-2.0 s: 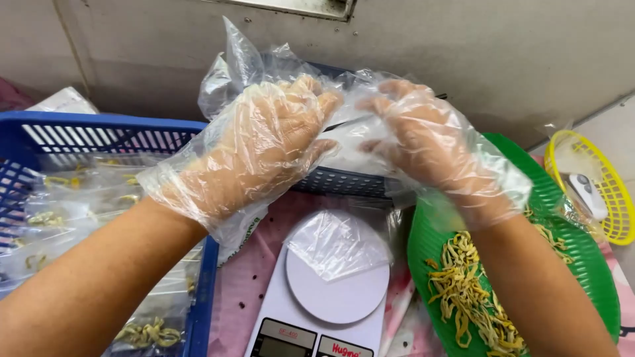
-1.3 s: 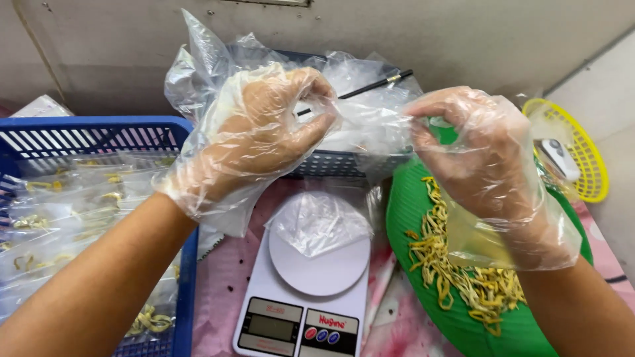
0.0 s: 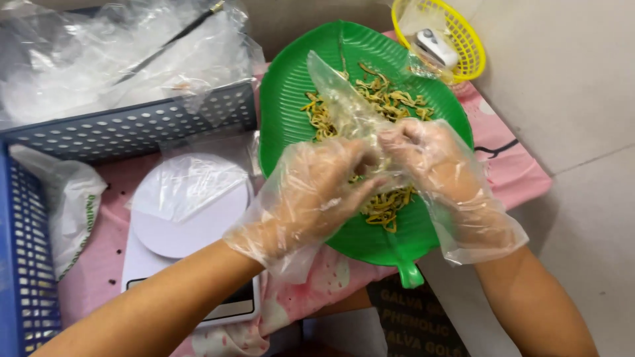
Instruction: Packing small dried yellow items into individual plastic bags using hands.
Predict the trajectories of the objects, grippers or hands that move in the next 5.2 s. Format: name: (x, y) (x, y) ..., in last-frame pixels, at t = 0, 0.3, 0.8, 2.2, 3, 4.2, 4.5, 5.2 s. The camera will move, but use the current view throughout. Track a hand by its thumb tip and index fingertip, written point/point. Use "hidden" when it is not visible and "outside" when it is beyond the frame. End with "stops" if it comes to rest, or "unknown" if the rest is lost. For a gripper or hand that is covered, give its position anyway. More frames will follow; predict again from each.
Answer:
small clear plastic bag: (349, 111) (344, 93) (326, 110) (311, 122) (321, 124) (315, 120) (314, 120) (308, 118)
pinch of dried yellow strips: hidden hidden hidden hidden (368, 187) (339, 135) (338, 137) hidden
left hand: (390, 182)/(368, 173) (369, 123)/(358, 140) (351, 143)/(342, 154) (333, 157)/(324, 166) (337, 157)/(328, 161) (325, 128)/(326, 145) (325, 137)/(324, 149) (339, 152)/(337, 171)
right hand: (381, 135)/(393, 161) (383, 125)/(377, 111) (384, 132)/(402, 142) (357, 172)/(355, 160) (377, 193)/(375, 181) (352, 179)/(360, 147) (350, 184)/(348, 175) (363, 163)/(361, 156)

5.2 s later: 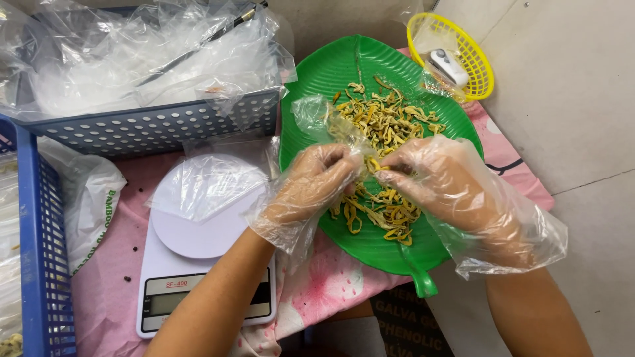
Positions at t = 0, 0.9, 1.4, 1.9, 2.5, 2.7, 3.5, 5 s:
small clear plastic bag: (330, 126) (322, 113) (330, 99) (331, 105) (351, 134) (359, 137) (390, 133) (352, 148)
pinch of dried yellow strips: hidden hidden hidden hidden (362, 145) (361, 159) (359, 217) (358, 158)
left hand: (359, 160)/(356, 178) (370, 158)/(351, 174) (353, 144)/(347, 152) (367, 152)/(359, 165) (354, 122)/(354, 138) (353, 121)/(356, 132) (365, 185)/(369, 190) (334, 147)/(330, 149)
right hand: (383, 172)/(381, 165) (362, 146)/(364, 148) (360, 147)/(362, 141) (346, 154)/(351, 132) (370, 162)/(370, 124) (368, 160)/(374, 138) (443, 69)/(447, 53) (363, 165)/(366, 150)

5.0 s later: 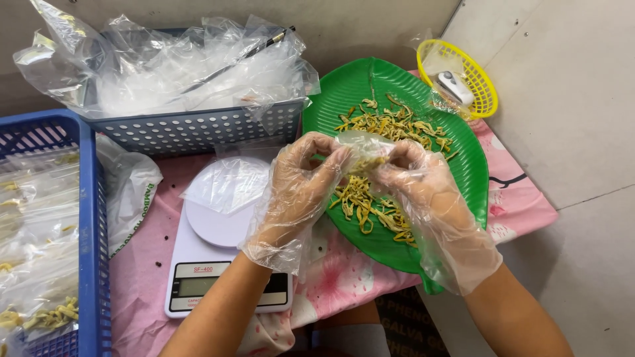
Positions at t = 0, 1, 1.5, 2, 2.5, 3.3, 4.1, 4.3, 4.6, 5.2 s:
small clear plastic bag: (364, 154) (370, 167) (384, 154) (375, 152) (386, 152) (384, 150) (373, 152) (371, 153) (361, 161) (356, 166)
pinch of dried yellow strips: (369, 163) (374, 186) (383, 171) hidden hidden hidden (373, 171) (374, 170) (367, 175) (358, 176)
left hand: (349, 150)/(345, 153) (351, 152)/(348, 169) (359, 166)/(359, 167) (356, 167)/(356, 174) (365, 168)/(365, 173) (359, 168)/(358, 170) (350, 165)/(343, 171) (357, 173)/(350, 166) (373, 193)/(366, 183) (365, 190)/(365, 185)
right hand: (374, 170)/(377, 158) (380, 159)/(381, 167) (383, 146)/(383, 147) (369, 171)/(378, 167) (368, 170)/(373, 166) (369, 156)/(371, 160) (368, 182)/(374, 155) (372, 184)/(383, 155) (375, 175)/(378, 160) (394, 171)/(380, 158)

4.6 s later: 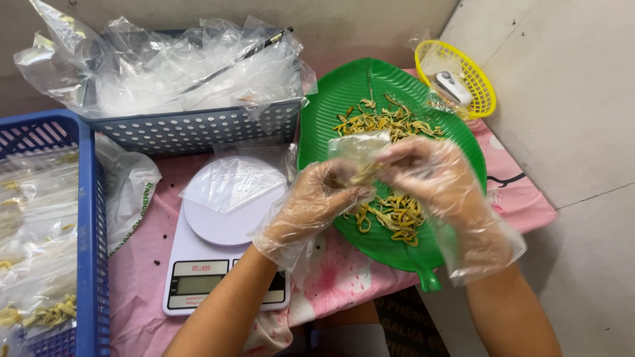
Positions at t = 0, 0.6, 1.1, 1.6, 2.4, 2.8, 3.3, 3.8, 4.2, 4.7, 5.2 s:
small clear plastic bag: (359, 159) (354, 164) (362, 165) (371, 156) (361, 153) (376, 178) (372, 174) (378, 137) (361, 155) (394, 132) (365, 172)
pinch of dried yellow strips: (365, 174) (356, 175) (364, 180) (373, 174) (360, 179) (379, 195) (378, 191) (388, 142) (366, 167) (421, 123) (362, 195)
left hand: (371, 190)/(365, 181) (364, 188)/(364, 183) (375, 199)/(372, 181) (372, 183)/(368, 190) (344, 140)/(347, 125) (360, 159)/(364, 110) (349, 164)/(357, 164) (348, 182)/(343, 178) (363, 182)/(346, 122) (366, 198)/(360, 199) (355, 168)/(355, 136)
right hand: (373, 173)/(376, 158) (393, 169)/(379, 156) (377, 153)/(373, 141) (394, 142)/(382, 143) (370, 176)/(362, 165) (398, 176)/(370, 155) (398, 171)/(367, 159) (416, 124)/(388, 98) (384, 148)/(357, 123) (452, 104)/(427, 78) (382, 172)/(354, 159)

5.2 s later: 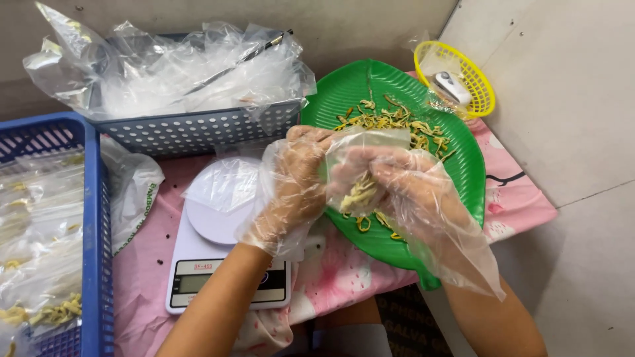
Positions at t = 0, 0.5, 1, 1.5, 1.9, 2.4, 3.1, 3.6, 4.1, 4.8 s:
small clear plastic bag: (362, 171) (349, 203) (351, 226) (341, 229) (339, 214) (366, 211) (355, 212) (365, 170) (349, 170) (348, 176)
pinch of dried yellow strips: (359, 193) (338, 262) (349, 298) (344, 312) (329, 308) (337, 289) (347, 267) hidden hidden (359, 156)
left hand: (353, 168)/(352, 136) (357, 151)/(360, 144) (346, 141)/(352, 144) (328, 136)/(323, 147) (345, 136)/(346, 128) (313, 120)/(307, 128) (367, 165)/(377, 166) (353, 181)/(349, 192) (334, 192)/(333, 198) (320, 158)/(309, 124)
right hand: (378, 170)/(351, 158) (350, 251)/(323, 240) (368, 287)/(335, 288) (362, 302)/(324, 304) (347, 282)/(309, 304) (418, 272)/(369, 274) (368, 249)/(328, 240) (404, 158)/(370, 124) (372, 126)/(345, 115) (373, 143)/(350, 120)

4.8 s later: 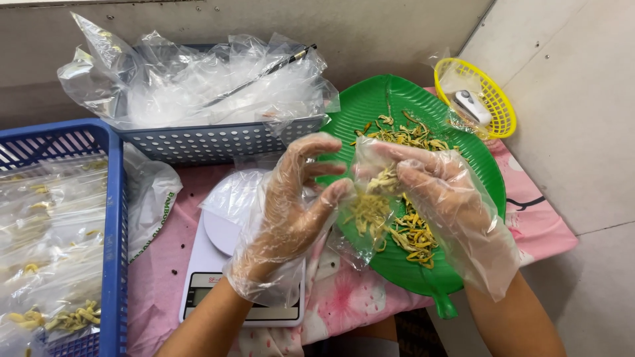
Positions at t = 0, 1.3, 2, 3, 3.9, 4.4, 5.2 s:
small clear plastic bag: (369, 201) (385, 217) (384, 211) (364, 213) (369, 212) (368, 202) (371, 193)
pinch of dried yellow strips: (382, 181) (389, 190) (386, 192) (364, 198) (374, 186) (370, 172) (378, 159)
left hand: (344, 185)/(334, 149) (379, 214)/(351, 216) (374, 208)/(352, 225) (348, 173)/(354, 192) (366, 153)/(363, 165) (355, 142)/(354, 157) (372, 160)/(367, 153)
right hand: (398, 171)/(373, 144) (403, 164)/(389, 176) (406, 167)/(393, 173) (381, 180)/(375, 191) (365, 161)/(362, 163) (383, 154)/(380, 162) (363, 167)/(366, 145)

